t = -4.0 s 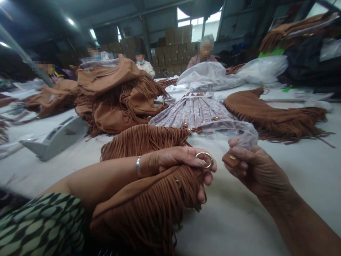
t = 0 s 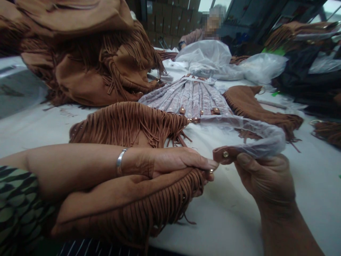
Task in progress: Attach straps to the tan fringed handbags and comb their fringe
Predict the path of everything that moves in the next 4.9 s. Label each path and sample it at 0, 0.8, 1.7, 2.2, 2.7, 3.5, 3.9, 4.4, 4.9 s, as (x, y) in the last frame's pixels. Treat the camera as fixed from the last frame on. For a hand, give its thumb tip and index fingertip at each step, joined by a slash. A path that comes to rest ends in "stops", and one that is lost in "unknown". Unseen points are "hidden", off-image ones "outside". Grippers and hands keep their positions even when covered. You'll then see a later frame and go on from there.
plastic-wrapped tan strap: (266, 129) (236, 118) (220, 134) (223, 133) (218, 133) (218, 134) (219, 135) (221, 138) (215, 138)
left hand: (215, 165)/(214, 175) (215, 167)/(207, 177) (210, 173)/(195, 176) (206, 175)/(195, 170) (203, 173)/(193, 166) (210, 174)/(199, 174) (205, 164)/(200, 169) (202, 169)/(198, 168) (203, 170)/(197, 166)
right hand: (235, 155)/(232, 152) (220, 161)/(209, 148) (221, 173)/(213, 169) (217, 171)/(210, 165) (212, 170)/(209, 162) (215, 172)/(211, 163) (216, 170)/(211, 162) (214, 173)/(210, 165) (211, 171)/(206, 162)

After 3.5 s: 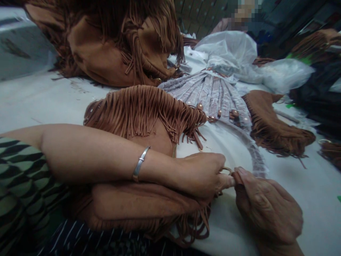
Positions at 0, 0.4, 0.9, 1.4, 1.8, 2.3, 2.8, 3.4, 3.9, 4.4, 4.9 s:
tan fringed handbag: (149, 167) (146, 168) (145, 168) (146, 166) (147, 163) (151, 168) (154, 168) (160, 171) (169, 178) (176, 176) (173, 174)
plastic-wrapped tan strap: (248, 141) (251, 142) (253, 145) (244, 144) (238, 146) (239, 154) (241, 154) (242, 153) (247, 158) (254, 160) (253, 156)
left hand: (236, 181)/(220, 177) (233, 170)/(222, 173) (226, 174)/(220, 171) (227, 174)/(217, 169) (227, 182)/(218, 177) (228, 194)/(226, 192) (236, 193)/(235, 192) (247, 181)/(236, 187) (256, 208)/(243, 210) (252, 181)/(236, 192) (252, 177)/(236, 191)
right hand: (232, 177)/(239, 170) (236, 176)/(242, 170) (233, 179)/(241, 173) (229, 176)/(234, 168) (230, 173)/(224, 167) (240, 180)/(233, 188) (244, 182)/(234, 189) (245, 180)/(235, 190) (251, 185)/(241, 192) (256, 183)/(240, 192) (257, 184)/(245, 195)

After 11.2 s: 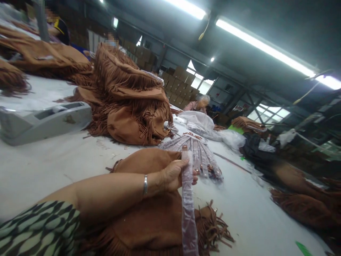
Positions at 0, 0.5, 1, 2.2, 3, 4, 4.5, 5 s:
tan fringed handbag: (152, 203) (152, 203) (152, 203) (152, 203) (154, 205) (153, 221) (152, 230) (150, 229)
plastic-wrapped tan strap: (189, 210) (193, 214) (196, 234) (199, 222) (207, 204) (208, 209) (214, 220) (209, 218)
left hand: (189, 156)/(195, 167) (200, 166)/(196, 174) (200, 193)/(195, 175) unknown

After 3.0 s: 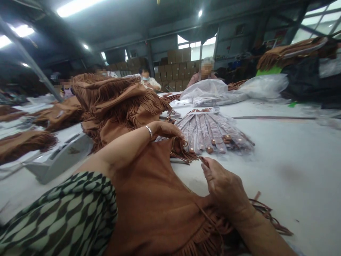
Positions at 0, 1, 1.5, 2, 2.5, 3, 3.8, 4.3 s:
tan fringed handbag: (157, 203) (146, 222) (152, 232) (149, 231) (146, 229) (137, 235) (145, 234) (149, 235)
plastic-wrapped tan strap: (218, 188) (220, 195) (224, 210) (214, 208) (207, 208) (211, 216) (218, 211) (219, 217)
left hand: (183, 139)/(184, 140) (177, 161)/(171, 156) (189, 181)/(182, 173) (184, 181)/(182, 176) (180, 173)/(181, 171) (185, 190)/(187, 179) (186, 182)/(181, 172) (184, 178)/(179, 175)
right hand: (205, 166)/(202, 160) (196, 166)/(201, 170) (193, 167)/(197, 170) (186, 168)/(197, 174) (183, 168)/(192, 179) (184, 171)/(192, 180) (193, 166)/(195, 175) (188, 180)/(193, 192)

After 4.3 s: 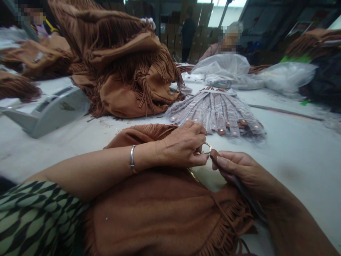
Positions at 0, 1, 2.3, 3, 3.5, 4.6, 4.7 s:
tan fringed handbag: (163, 199) (163, 201) (164, 200) (163, 201) (163, 201) (171, 196) (176, 200)
plastic-wrapped tan strap: (248, 196) (252, 202) (252, 207) (249, 203) (247, 202) (288, 216) (298, 223)
left hand: (205, 155)/(199, 151) (203, 157)/(198, 151) (203, 168)/(198, 158) (199, 173)/(198, 171) (204, 175)/(201, 169) (234, 146)/(224, 148) (238, 147)/(227, 148)
right hand: (215, 157)/(214, 169) (208, 166)/(207, 174) (209, 162)/(212, 172) (210, 163)/(220, 173) (211, 159)/(221, 169) (268, 201)/(265, 199) (279, 198)/(272, 195)

